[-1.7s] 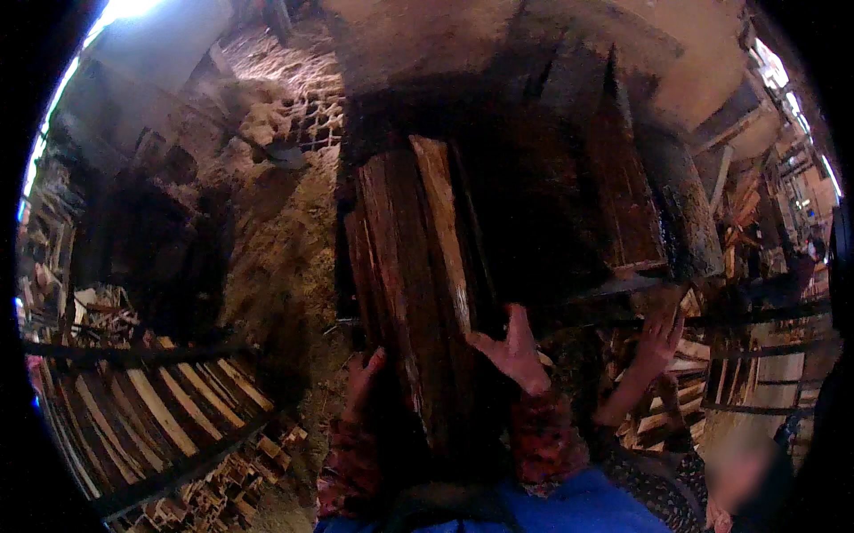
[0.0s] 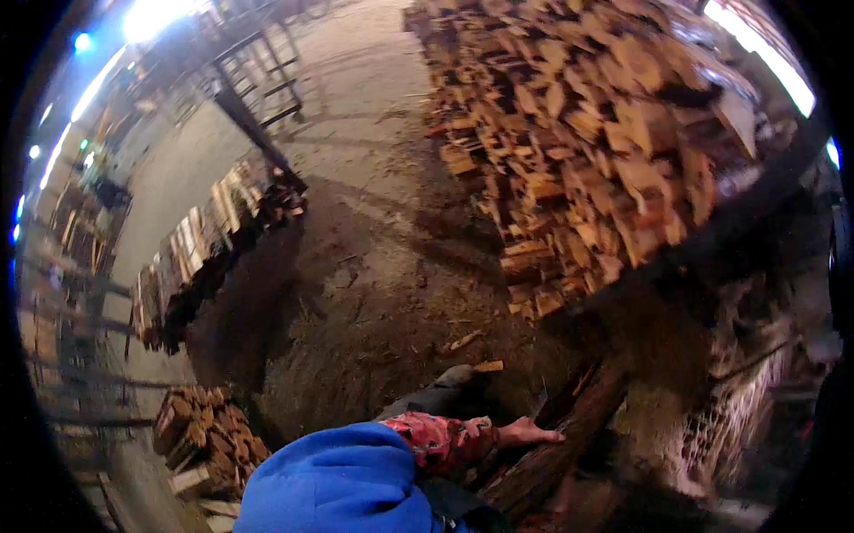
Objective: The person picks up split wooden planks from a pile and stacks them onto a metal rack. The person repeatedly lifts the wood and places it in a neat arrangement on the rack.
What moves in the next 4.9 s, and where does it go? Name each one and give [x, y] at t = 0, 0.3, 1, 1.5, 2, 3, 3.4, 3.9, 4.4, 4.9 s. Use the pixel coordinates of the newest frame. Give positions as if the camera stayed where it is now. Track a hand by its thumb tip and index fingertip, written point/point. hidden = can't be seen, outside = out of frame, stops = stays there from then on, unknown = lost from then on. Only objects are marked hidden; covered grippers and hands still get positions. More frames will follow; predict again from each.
bundle of split bark-covered planks: [554, 446] [510, 409] [345, 275] [296, 240] [262, 222] [264, 177] stops
left hand: [560, 428]/[555, 436] [510, 395]/[500, 409] [314, 261]/[333, 282] [263, 228]/[282, 243] [241, 216]/[255, 225] [262, 185]/[256, 198] [266, 190]/[256, 199] [258, 257]/[254, 263] [261, 261]/[258, 267] [294, 266]/[294, 269]
right hand: [567, 454]/[555, 450] [530, 413]/[514, 416] [372, 264]/[374, 280] [308, 222]/[325, 236] [263, 203]/[287, 210] [271, 186]/[279, 171] [275, 190]/[283, 177] [288, 253]/[302, 253] [301, 264]/[313, 265] [351, 361]/[355, 362]

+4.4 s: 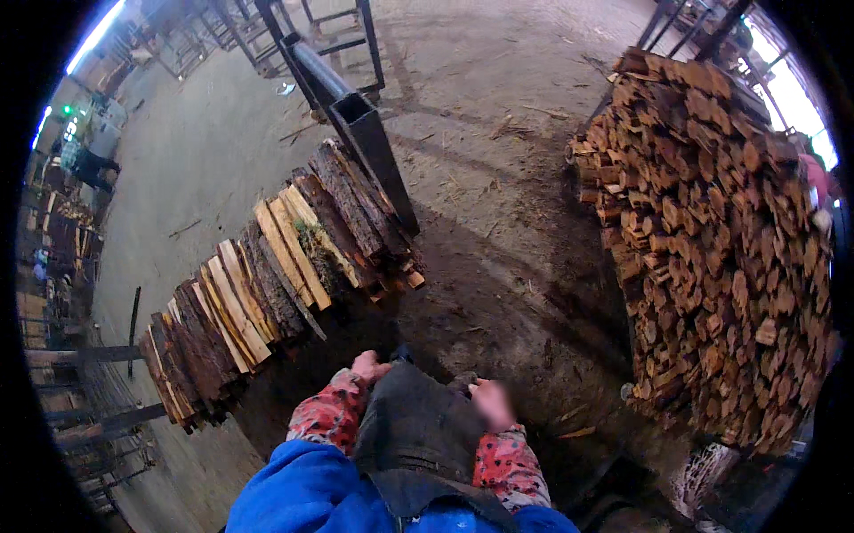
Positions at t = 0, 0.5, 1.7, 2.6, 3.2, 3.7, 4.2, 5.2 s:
left hand: [393, 369]/[379, 366] [465, 396]/[454, 390] [525, 381]/[523, 372] [617, 413]/[613, 409] [622, 451]/[618, 446] [629, 446]/[627, 441] [666, 467]/[666, 463] outside/[661, 532]
right hand: [470, 390]/[477, 381] [512, 470]/[512, 467] [509, 487]/[506, 486] [562, 509]/[554, 507] outside outside outside outside

